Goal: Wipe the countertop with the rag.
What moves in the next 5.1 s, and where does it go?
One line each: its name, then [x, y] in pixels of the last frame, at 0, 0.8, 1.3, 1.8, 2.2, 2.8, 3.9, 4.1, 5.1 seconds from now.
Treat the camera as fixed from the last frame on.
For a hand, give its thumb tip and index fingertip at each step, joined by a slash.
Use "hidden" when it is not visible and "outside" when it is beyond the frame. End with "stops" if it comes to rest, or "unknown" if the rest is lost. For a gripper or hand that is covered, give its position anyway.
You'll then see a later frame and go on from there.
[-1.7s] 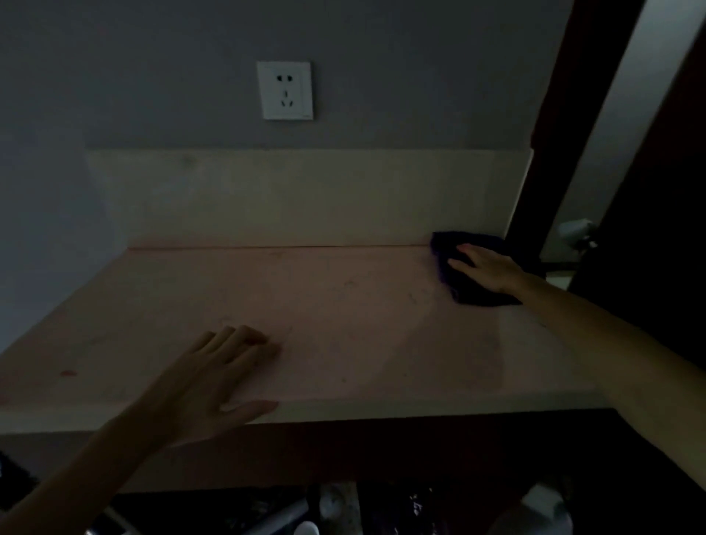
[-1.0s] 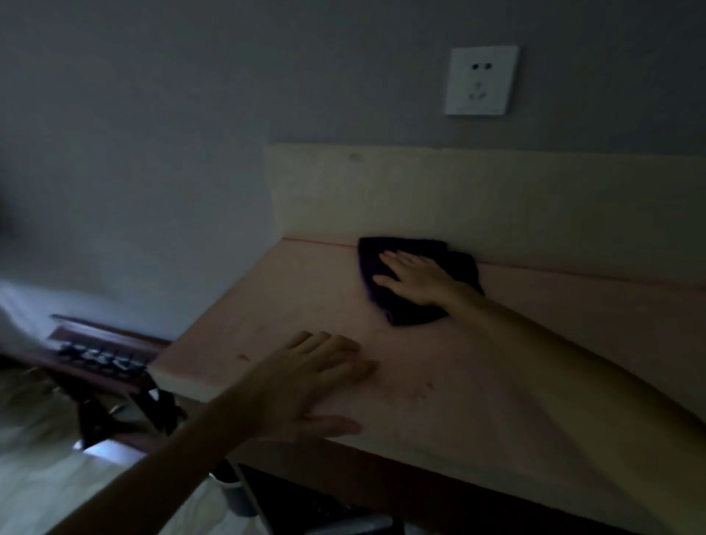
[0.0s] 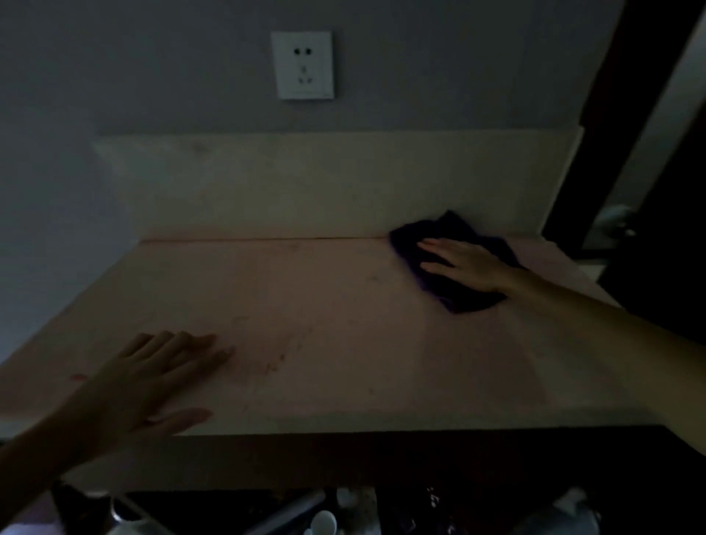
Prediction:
dark purple rag: [456, 263] [330, 291] [129, 299] [333, 280] [563, 319] [439, 350] [317, 327] [474, 319] [528, 337]
left hand: [209, 402]/[227, 340] [206, 405]/[221, 346] [207, 404]/[222, 344] [202, 403]/[215, 356] [246, 405]/[255, 360] [172, 359]/[192, 346] [188, 350]/[205, 347] [358, 365]/[363, 348] outside
right hand: [423, 266]/[419, 245] [293, 297]/[285, 270] [86, 321]/[65, 303] [306, 289]/[293, 266] [530, 318]/[512, 288] [382, 340]/[390, 300] [273, 333]/[275, 301] [430, 316]/[425, 289] outside

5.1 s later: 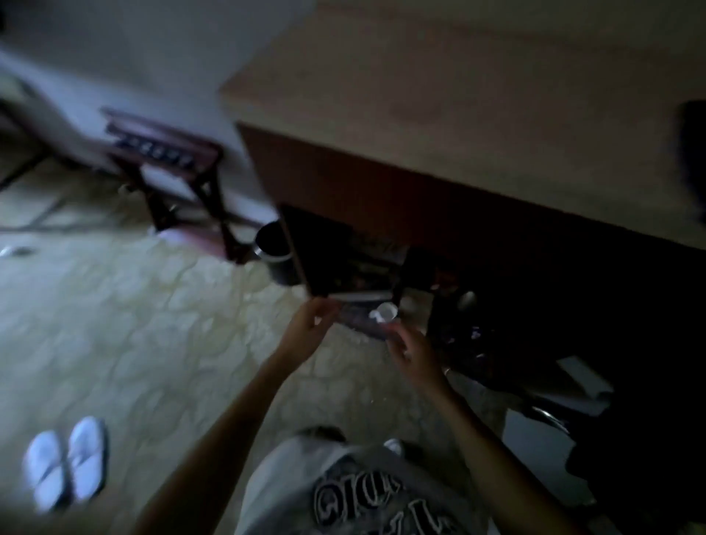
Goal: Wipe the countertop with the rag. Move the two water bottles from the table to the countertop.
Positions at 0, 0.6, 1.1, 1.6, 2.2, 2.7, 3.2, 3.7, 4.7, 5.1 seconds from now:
right hand: [391, 341]/[385, 330] [260, 404]/[264, 402] [199, 341]/[208, 343] [13, 290]/[23, 296] outside outside outside outside outside outside

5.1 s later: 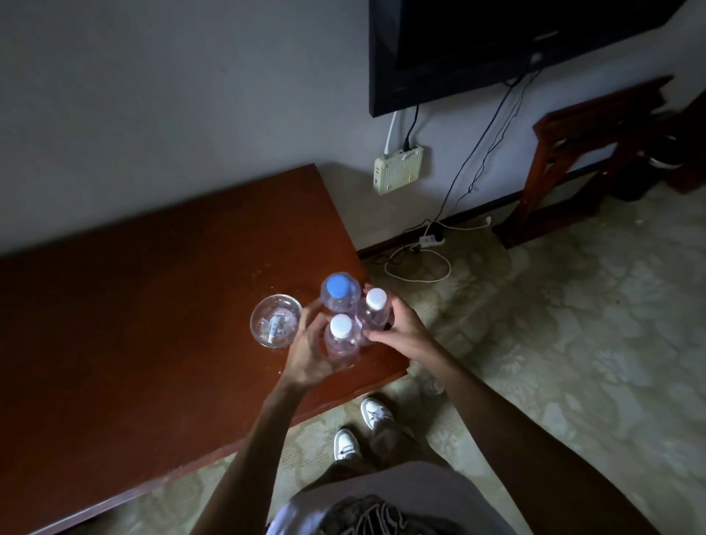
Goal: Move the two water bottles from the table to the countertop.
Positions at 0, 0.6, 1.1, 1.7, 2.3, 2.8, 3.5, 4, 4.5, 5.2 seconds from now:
small clear bottle with white cap: [341, 340] [329, 331] [390, 359] [677, 365] outside outside outside outside outside outside
small clear bottle with white cap: [374, 313] [371, 311] [446, 348] outside outside outside outside outside outside outside
left hand: [358, 361]/[341, 317] [344, 349]/[330, 310] [408, 386]/[396, 346] outside/[676, 355] outside outside outside outside outside outside
right hand: [365, 338]/[372, 296] [361, 329]/[371, 289] [431, 359]/[449, 330] outside outside outside outside outside outside outside

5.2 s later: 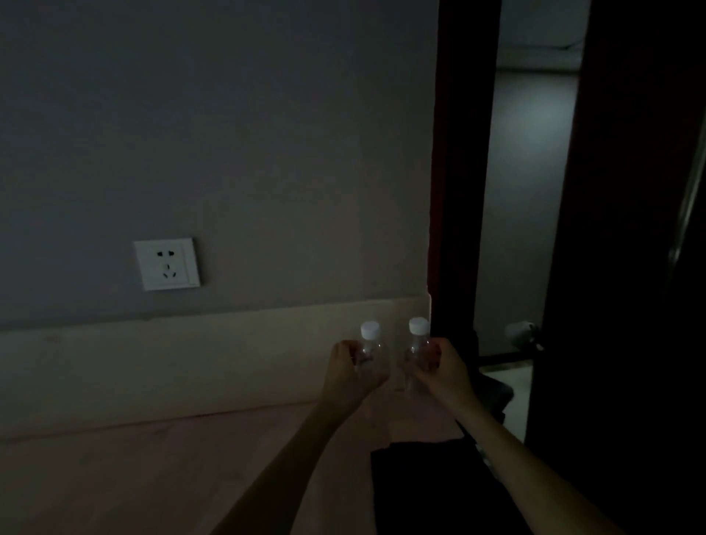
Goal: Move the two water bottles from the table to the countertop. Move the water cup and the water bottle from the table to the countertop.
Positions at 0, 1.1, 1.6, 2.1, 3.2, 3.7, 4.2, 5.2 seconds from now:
left hand: [386, 373]/[366, 361] outside unknown
right hand: [401, 367]/[420, 346] outside outside unknown

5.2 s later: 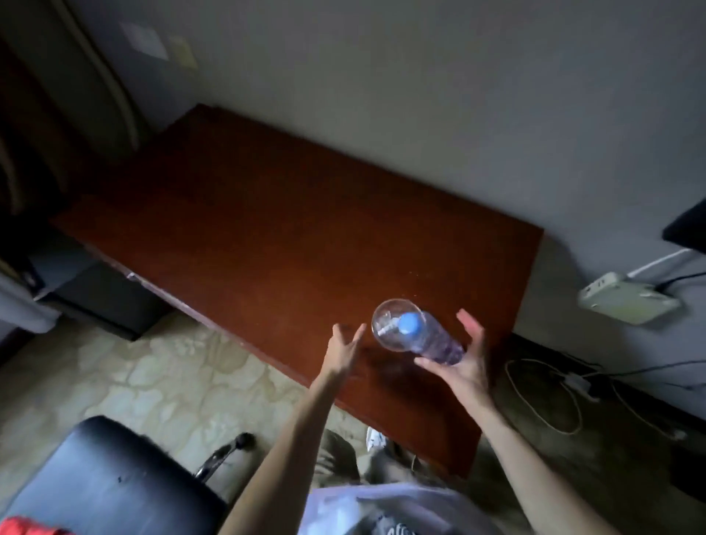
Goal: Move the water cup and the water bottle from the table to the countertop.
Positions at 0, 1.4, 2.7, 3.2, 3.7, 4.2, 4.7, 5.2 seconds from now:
tall clear bottle with blue cap: [428, 336] outside hidden hidden hidden hidden hidden hidden
shallow clear glass cup: [394, 323] outside hidden hidden hidden hidden hidden hidden
left hand: [373, 331]/[353, 328] [560, 524]/outside unknown
right hand: [420, 367]/[452, 327] outside unknown

